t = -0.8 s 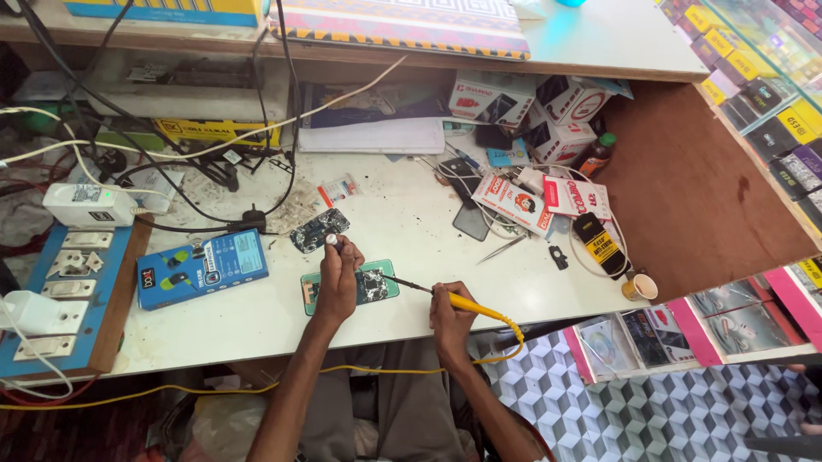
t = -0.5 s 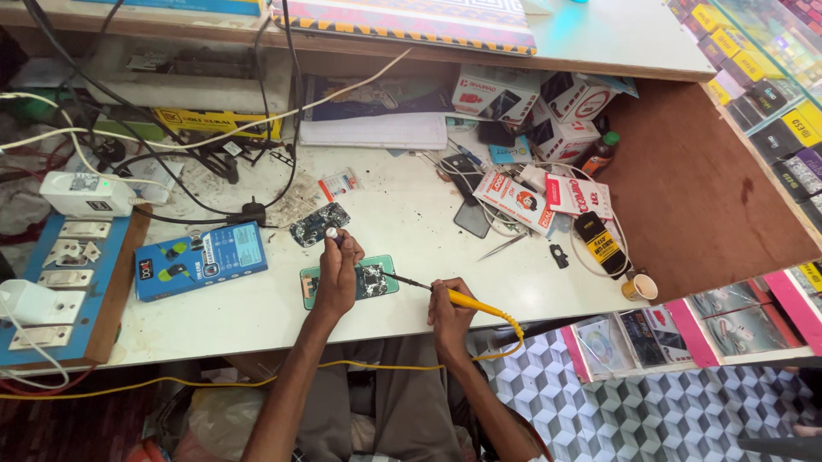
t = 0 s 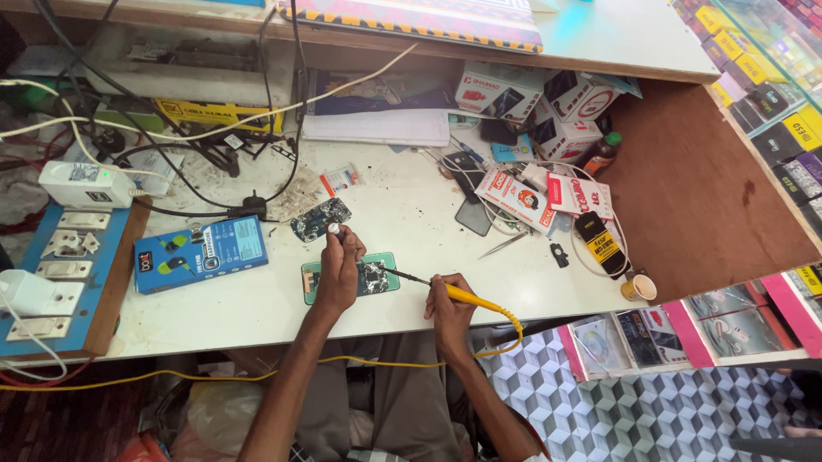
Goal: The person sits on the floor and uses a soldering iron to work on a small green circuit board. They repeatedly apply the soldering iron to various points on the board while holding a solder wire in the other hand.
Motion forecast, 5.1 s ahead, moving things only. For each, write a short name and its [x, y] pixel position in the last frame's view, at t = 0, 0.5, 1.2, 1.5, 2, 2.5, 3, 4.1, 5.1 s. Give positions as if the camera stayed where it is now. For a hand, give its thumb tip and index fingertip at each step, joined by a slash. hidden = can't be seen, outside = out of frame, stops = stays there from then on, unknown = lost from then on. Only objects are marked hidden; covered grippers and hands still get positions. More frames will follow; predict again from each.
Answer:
right hand: [437, 277]/[436, 287] [442, 277]/[442, 289] [441, 276]/[443, 289] [444, 277]/[446, 289] [446, 279]/[448, 292] [449, 281]/[452, 294] [452, 280]/[453, 294] [454, 278]/[456, 292] [449, 273]/[451, 287]

